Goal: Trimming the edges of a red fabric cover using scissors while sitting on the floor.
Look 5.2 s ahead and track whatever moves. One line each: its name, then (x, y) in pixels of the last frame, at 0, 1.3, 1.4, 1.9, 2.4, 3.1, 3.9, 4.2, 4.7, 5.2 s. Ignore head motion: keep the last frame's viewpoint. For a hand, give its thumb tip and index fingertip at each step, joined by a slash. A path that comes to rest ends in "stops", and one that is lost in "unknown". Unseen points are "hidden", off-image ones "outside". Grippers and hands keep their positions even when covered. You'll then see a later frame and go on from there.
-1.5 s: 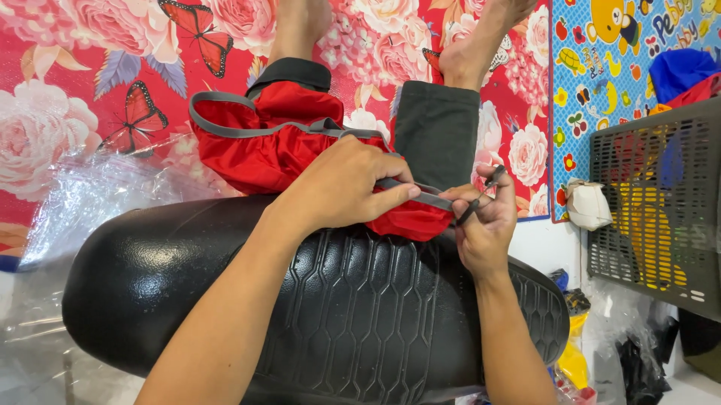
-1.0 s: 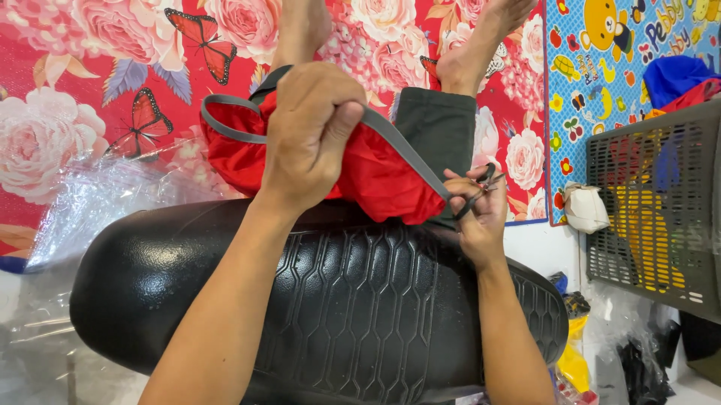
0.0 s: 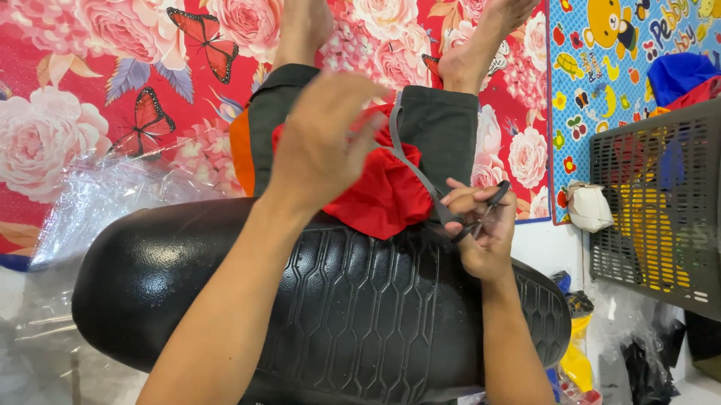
red fabric cover with grey trim: (377, 186) (361, 156) (361, 150) (379, 197) (383, 208) stops
black-handled scissors: (482, 216) (427, 236) (428, 234) (438, 238) (470, 194) (454, 195) (449, 194) (448, 195) (471, 197) (453, 197)
left hand: (369, 122)/(375, 97) (415, 178)/(429, 167) (414, 174)/(429, 164) (421, 175)/(433, 162) (420, 177)/(438, 165) (422, 182)/(442, 168) (414, 182)/(432, 172) (413, 184)/(430, 174) (418, 179)/(435, 168) (419, 177)/(434, 167)
right hand: (445, 223)/(479, 197) (413, 230)/(423, 211) (414, 228)/(423, 209) (415, 242)/(437, 206) (450, 204)/(488, 196) (443, 204)/(468, 197) (448, 207)/(467, 203) (450, 206)/(468, 204) (446, 207)/(468, 199) (435, 212)/(465, 199)

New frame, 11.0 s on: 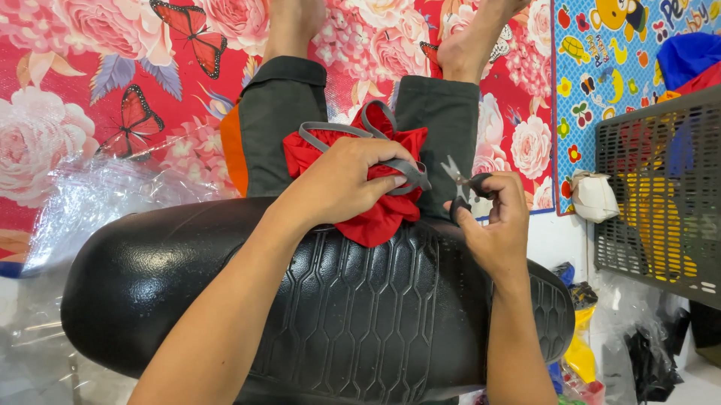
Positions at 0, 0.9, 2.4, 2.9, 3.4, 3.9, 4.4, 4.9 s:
red fabric cover with grey trim: (379, 214) (377, 219) (373, 219) (378, 216) (365, 185) (362, 186) (364, 179) (347, 156)
black-handled scissors: (462, 185) (441, 194) (434, 197) (444, 198) (379, 292) stops
left hand: (398, 181)/(416, 172) (409, 181)/(411, 182) (401, 180)/(401, 179) (409, 175)/(412, 175) (377, 135)/(395, 128) (383, 132)/(401, 131) (378, 135)/(357, 114) (356, 80)/(330, 69)
right hand: (442, 201)/(474, 192) (432, 210)/(458, 198) (435, 214)/(454, 204) (428, 210)/(450, 205) (397, 302)/(401, 282) (440, 201)/(445, 182) (451, 182)/(441, 182) (450, 200)/(451, 193)

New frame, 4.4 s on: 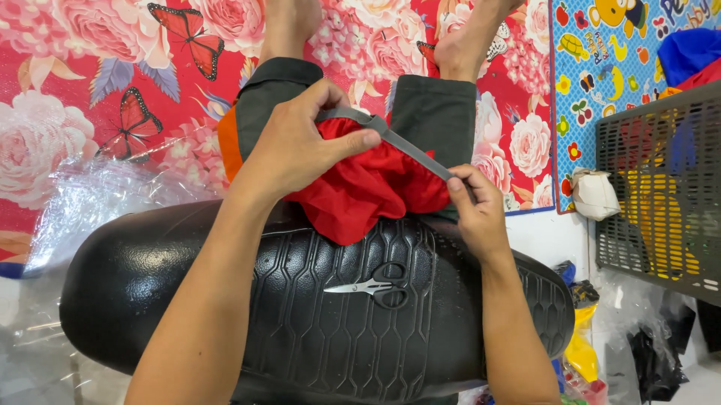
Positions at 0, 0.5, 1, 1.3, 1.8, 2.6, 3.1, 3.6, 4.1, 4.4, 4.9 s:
red fabric cover with grey trim: (360, 180) (343, 157) (328, 152) (327, 153) (274, 149) (345, 161) (285, 143) (284, 143) (267, 146) (351, 154) (371, 158)
left hand: (371, 136)/(351, 116) (347, 81)/(321, 72) (312, 67)/(302, 61) (306, 79)/(304, 70) (417, 205)/(421, 180) (365, 96)/(362, 99) (416, 169)/(421, 128) (416, 160)/(412, 162) (372, 103)/(368, 105) (309, 80)/(311, 78) (268, 46)/(269, 39)
right hand: (447, 182)/(437, 182) (446, 200)/(447, 193) (465, 187)/(459, 179) (479, 184)/(458, 185) (461, 208)/(432, 203) (448, 221)/(448, 206) (463, 207)/(457, 204) (457, 203)/(450, 212) (469, 190)/(458, 195) (520, 180)/(488, 190) (499, 199)/(489, 198)

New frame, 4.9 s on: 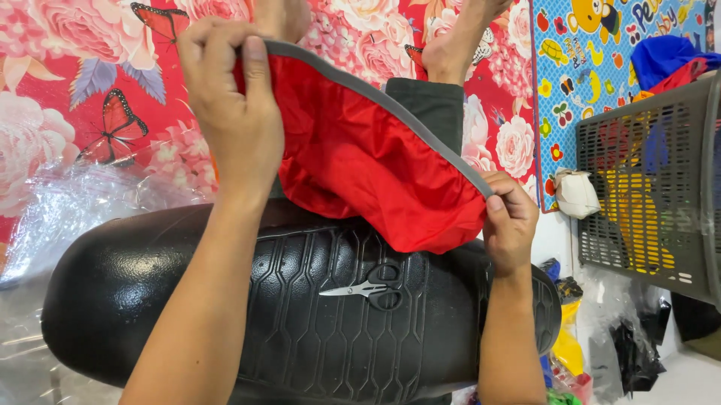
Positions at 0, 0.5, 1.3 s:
red fabric cover with grey trim: (366, 158) (340, 144) (363, 157)
left hand: (264, 43)/(265, 36) (418, 224)/(432, 183) (356, 90)/(344, 85)
right hand: (489, 198)/(479, 197) (462, 212)/(441, 215) (460, 193)/(451, 192)

